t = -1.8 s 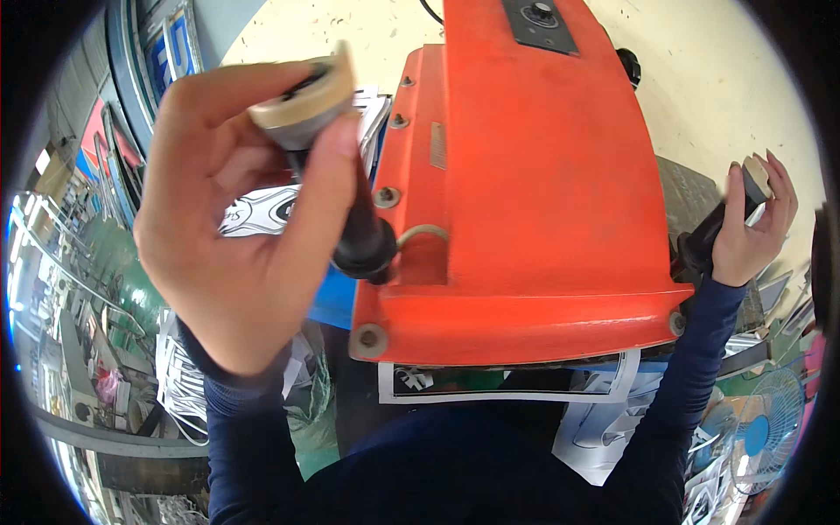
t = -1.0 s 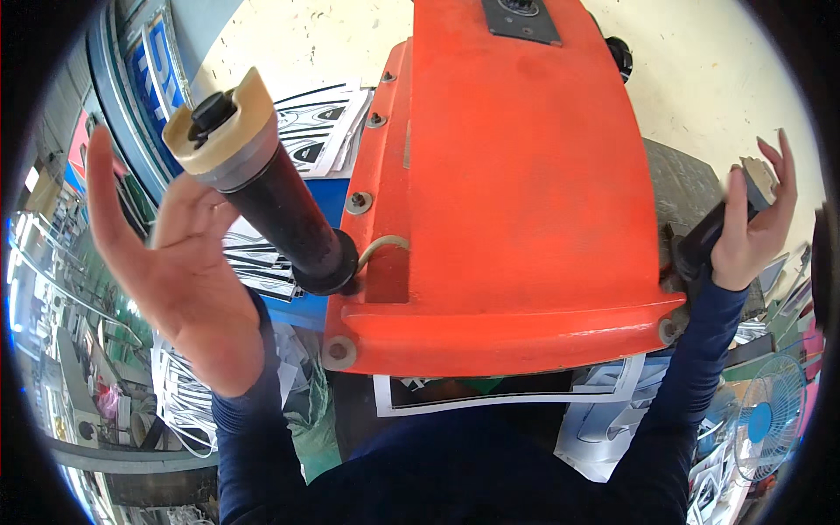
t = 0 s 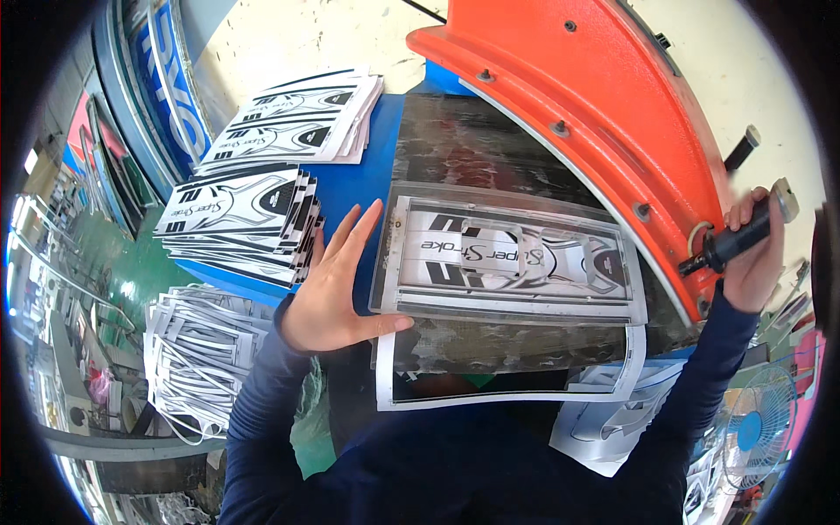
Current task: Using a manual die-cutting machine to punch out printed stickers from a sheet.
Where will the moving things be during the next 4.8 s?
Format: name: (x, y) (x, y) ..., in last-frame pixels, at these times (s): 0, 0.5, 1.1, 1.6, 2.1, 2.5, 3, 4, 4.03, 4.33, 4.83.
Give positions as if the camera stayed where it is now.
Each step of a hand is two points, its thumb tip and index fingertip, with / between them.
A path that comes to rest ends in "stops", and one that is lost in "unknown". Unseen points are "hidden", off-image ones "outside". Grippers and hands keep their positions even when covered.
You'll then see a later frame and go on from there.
orange swing-arm press head: (610, 118) (609, 89) (610, 96) stops
clear acrylic cutting die: (512, 257) (512, 257) (508, 261) (504, 244) (699, 198) (699, 216) (704, 204) (692, 195) (693, 197) (696, 220) (694, 202)
printed SuperStroke sticker: (512, 257) (512, 257) (512, 257) (512, 257) (512, 257) (518, 259) (380, 139) (228, 199) stops
white sticker sheet border: (509, 319) (509, 319) (509, 319) (509, 319) (509, 319) (509, 319) (509, 319) (489, 320) (473, 324) (197, 371) (229, 367)
left hand: (402, 324)/(375, 208) (399, 323)/(374, 208) (395, 330)/(374, 208) (396, 331)/(373, 206) (512, 305)/(526, 262) (534, 291)/(541, 275) (364, 146)/(364, 123) (356, 348)/(363, 320) (331, 350)/(338, 327) (117, 365)/(117, 343) (223, 156)/(223, 139)
right hand: (776, 205)/(758, 188) (753, 160)/(751, 168) (545, 343)/(565, 269) (574, 318)/(592, 263) (694, 293)/(666, 244) (705, 293)/(669, 241) (710, 289)/(681, 237) (732, 290)/(705, 236) (737, 296)/(711, 241) (737, 305)/(711, 251) (725, 297)/(697, 249)

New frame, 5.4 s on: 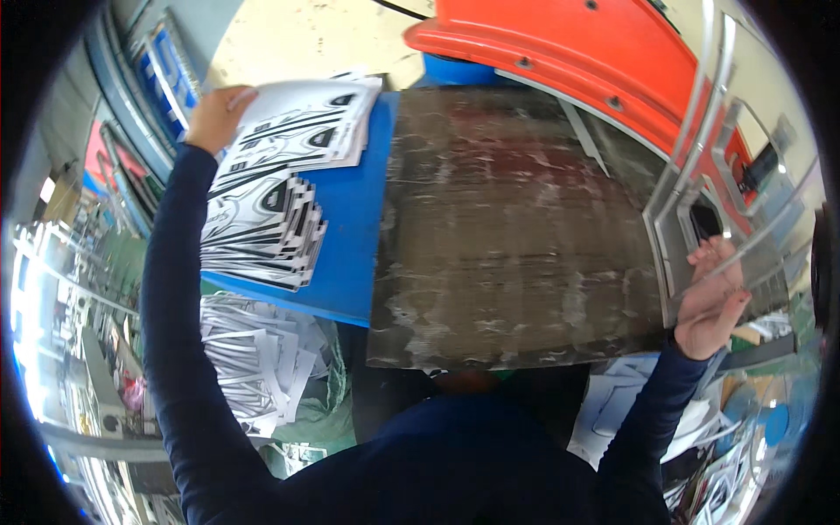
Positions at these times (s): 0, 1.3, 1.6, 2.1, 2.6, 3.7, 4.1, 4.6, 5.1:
clear acrylic cutting die: (722, 190) (513, 232) (494, 244) (486, 245) (491, 250) (537, 254) (539, 253) (538, 254) (529, 251)
printed two-sticker sheet: (289, 125) (516, 208) stops
left hand: (252, 99)/(247, 94) (396, 315)/(377, 211) (391, 325)/(386, 224) (388, 326)/(383, 225) (380, 334)/(379, 232) (359, 331)/(357, 230) stops
right hand: (749, 301)/(716, 237) (577, 314)/(603, 255) (564, 321)/(587, 263) (561, 324)/(584, 264) (581, 328)/(592, 233) (610, 332)/(637, 223) (611, 332)/(638, 224) (613, 328)/(638, 221) (614, 326)/(634, 223)

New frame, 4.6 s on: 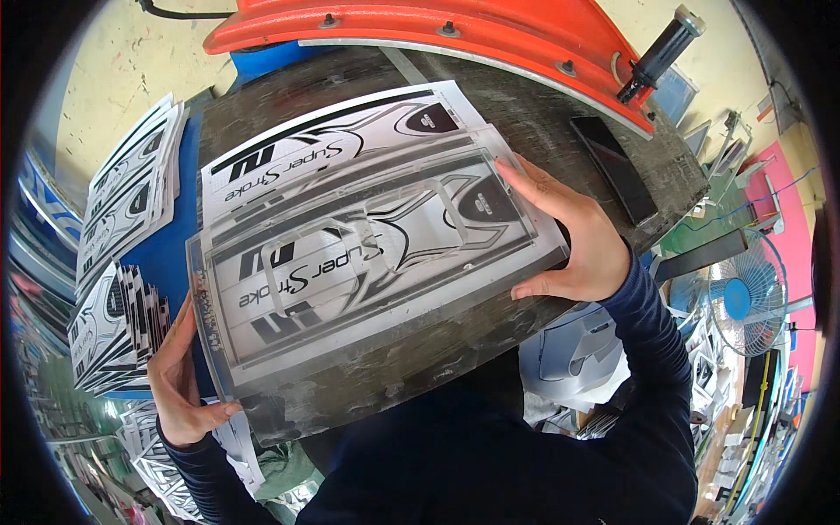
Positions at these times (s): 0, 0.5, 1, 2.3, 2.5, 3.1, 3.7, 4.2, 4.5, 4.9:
orange swing-arm press head: (449, 24) (449, 24) (449, 24) (449, 24) outside outside (402, 122) (303, 165) (295, 173) (313, 169)
clear acrylic cutting die: (374, 259) (361, 260) (317, 270) (324, 269) stops
left hand: (240, 411)/(194, 299) (243, 410)/(193, 300) (261, 404)/(204, 295) (175, 400)/(181, 282) (171, 403)/(172, 283) (218, 423)/(99, 232) unknown
right hand: (512, 294)/(502, 161) (512, 290)/(498, 165) (526, 291)/(511, 164) (694, 76)/(691, 67) (659, 28)/(653, 29) (669, 56)/(660, 58) unknown

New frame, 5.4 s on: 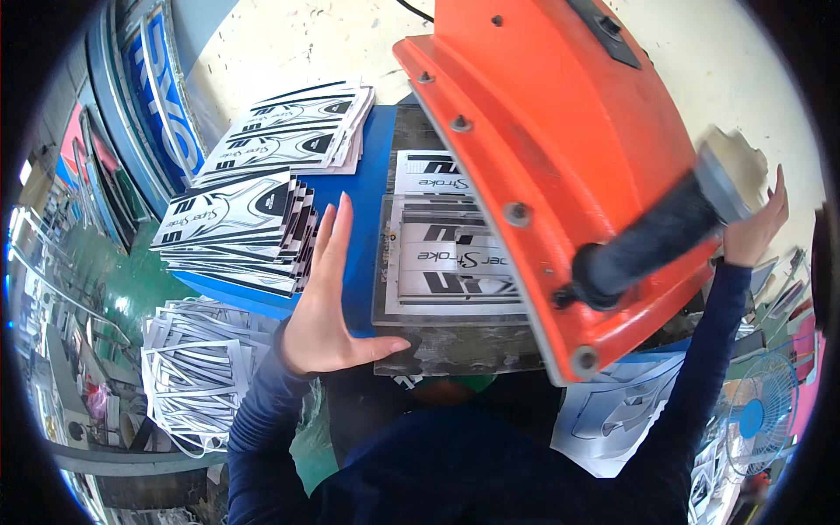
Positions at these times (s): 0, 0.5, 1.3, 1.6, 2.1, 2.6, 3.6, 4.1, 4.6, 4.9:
orange swing-arm press head: (577, 177) (598, 120) (595, 90) (598, 102) stops
clear acrylic cutting die: (446, 260) (446, 260) (446, 260) (504, 250) (504, 242) (587, 167) (697, 221) (682, 186) (676, 187) (690, 169)
printed two-sticker sheet: (440, 217) (440, 217) (440, 217) (440, 217) (440, 217) (440, 217) (440, 217) (440, 217) (440, 217) (509, 232)
printed SuperStroke sticker: (453, 260) (453, 260) (453, 260) (453, 260) (453, 260) (453, 260) (551, 210) (163, 117) (229, 217) (229, 217)
left hand: (402, 343)/(335, 200) (397, 335)/(369, 226) (395, 341)/(376, 240) (395, 337)/(373, 223) (392, 335)/(378, 222) (459, 277)/(464, 240) (490, 230)/(487, 226) (157, 154)/(160, 140) (264, 237)/(265, 186) (470, 272)/(479, 214)
right hand: (746, 176)/(780, 170) (752, 187)/(740, 190) (735, 170)/(737, 170) (589, 306)/(594, 251) (563, 327)/(578, 274) (628, 292)/(625, 244) (687, 297)/(662, 244) (694, 300)/(667, 250) (694, 296)/(672, 248) (685, 298)/(692, 248)

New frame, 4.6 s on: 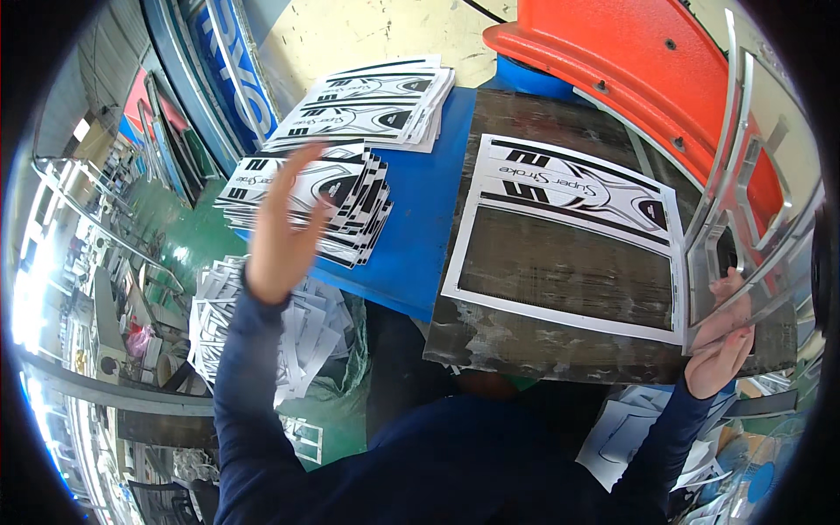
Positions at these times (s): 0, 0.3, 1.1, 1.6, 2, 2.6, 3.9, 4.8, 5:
clear acrylic cutting die: (748, 210) (762, 192) (570, 224) (558, 233) (555, 236) (580, 251) (572, 259) (594, 249) (588, 249)
printed two-sticker sheet: (571, 230) (576, 230) (566, 301) stops
left hand: (327, 207)/(333, 156) (533, 267)/(550, 209) (454, 283)/(455, 189) (441, 297)/(448, 195) (438, 296)/(446, 195) (421, 296)/(435, 199) (430, 296)/(425, 198) stops
right hand: (748, 333)/(735, 277) (740, 333)/(754, 280) (626, 316)/(646, 257) (616, 325)/(633, 270) (614, 327)/(630, 271) (652, 332)/(687, 232) unknown

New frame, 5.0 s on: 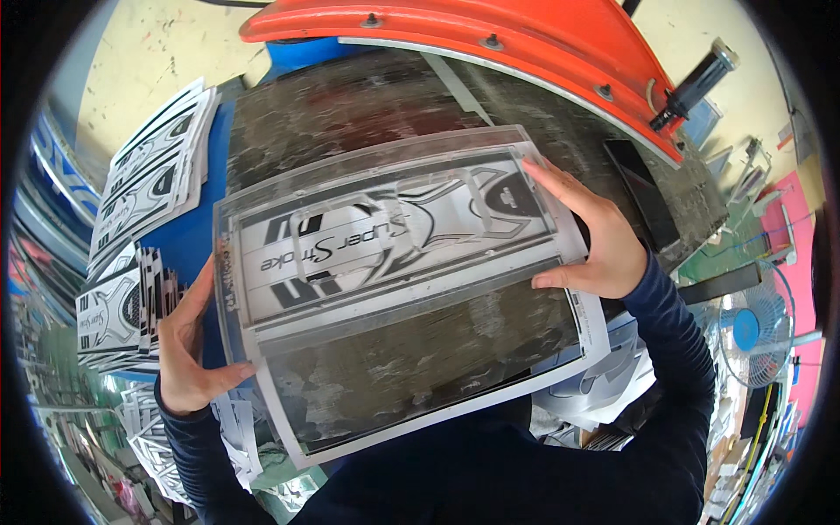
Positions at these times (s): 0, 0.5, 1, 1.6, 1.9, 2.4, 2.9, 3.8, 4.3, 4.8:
orange swing-arm press head: (492, 29) (492, 29) (492, 29) outside outside (464, 67) (402, 145) (321, 171) (443, 141) (448, 51)
clear acrylic cutting die: (394, 241) (341, 250) (340, 247) (338, 275) stops
right hand: (540, 282)/(532, 164) (552, 281)/(543, 164) (554, 277)/(545, 160) (695, 51)/(693, 55) (703, 62)/(699, 66) (766, 186)/(697, 82) unknown

